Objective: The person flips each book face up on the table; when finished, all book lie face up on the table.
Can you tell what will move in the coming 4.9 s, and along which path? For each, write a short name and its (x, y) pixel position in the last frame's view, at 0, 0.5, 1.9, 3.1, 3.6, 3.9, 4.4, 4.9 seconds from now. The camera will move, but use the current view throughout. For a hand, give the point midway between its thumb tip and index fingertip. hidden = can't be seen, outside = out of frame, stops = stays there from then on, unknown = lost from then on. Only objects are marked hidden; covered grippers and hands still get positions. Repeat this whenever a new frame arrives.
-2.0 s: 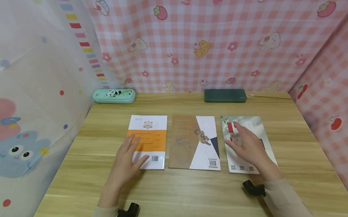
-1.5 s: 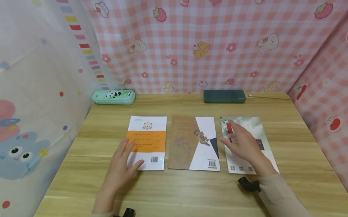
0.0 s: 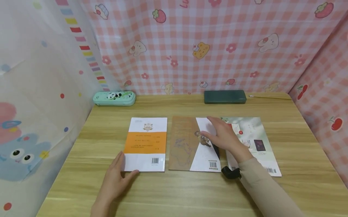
right hand: (202, 124) (197, 122) (180, 122) (171, 120) (167, 119) stops

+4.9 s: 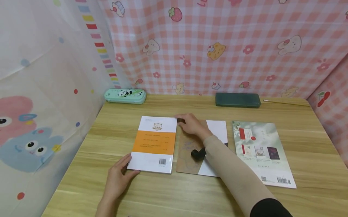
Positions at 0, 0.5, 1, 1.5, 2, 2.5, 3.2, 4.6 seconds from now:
orange and white paperback with illustrated cover: (154, 143) (154, 143) (153, 143) (153, 142) (151, 138) (150, 135) (145, 130) (140, 136)
left hand: (136, 160) (135, 160) (136, 161) (136, 161) (132, 160) (130, 158) (122, 156) (116, 155)
right hand: (175, 119) (174, 119) (173, 120) (173, 119) (171, 115) (171, 109) (169, 103) (163, 109)

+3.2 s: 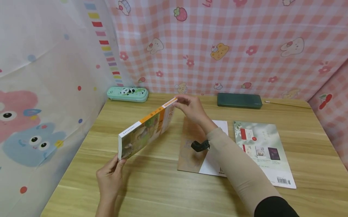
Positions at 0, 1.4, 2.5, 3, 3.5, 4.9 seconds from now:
orange and white paperback with illustrated cover: (148, 128) (143, 134) (147, 143) (148, 143) (148, 143) (148, 140)
left hand: (125, 153) (119, 152) (121, 155) (116, 144) (117, 137) (120, 146)
right hand: (172, 101) (165, 107) (161, 119) (167, 129) (171, 136) (173, 126)

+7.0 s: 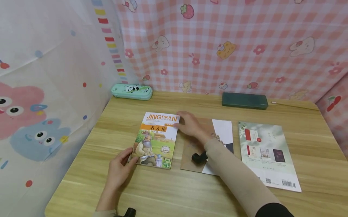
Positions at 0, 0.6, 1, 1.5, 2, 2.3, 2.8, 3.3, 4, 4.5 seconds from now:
left hand: (137, 151) (152, 147) (170, 150) (181, 153) (190, 156) stops
right hand: (174, 118) (185, 118) (193, 119) (203, 120) (212, 120) (218, 119) (222, 121) (222, 122) (227, 120) (227, 121)

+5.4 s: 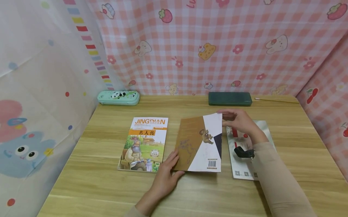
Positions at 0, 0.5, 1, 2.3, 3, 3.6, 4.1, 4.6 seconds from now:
brown and white art book with portrait cover: (198, 142) (199, 140) (197, 138) (194, 129) (193, 136) (192, 138) (193, 141) (194, 143)
left hand: (181, 161) (178, 158) (174, 155) (172, 151) (174, 152) (168, 149) (169, 148) (168, 140)
right hand: (216, 118) (217, 115) (218, 114) (219, 99) (211, 103) (203, 110) (201, 115) (204, 120)

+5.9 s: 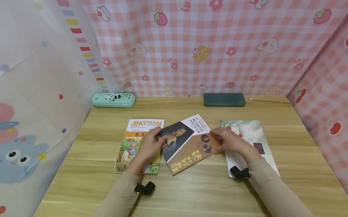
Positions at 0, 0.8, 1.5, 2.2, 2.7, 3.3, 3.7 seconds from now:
brown and white art book with portrait cover: (189, 143) (191, 145) (193, 148) (195, 147) stops
left hand: (165, 131) (166, 143) (173, 149) (175, 159) (176, 160) (178, 158) (184, 152)
right hand: (209, 140) (210, 129) (206, 131) (203, 127) (203, 129) (203, 126) (208, 124)

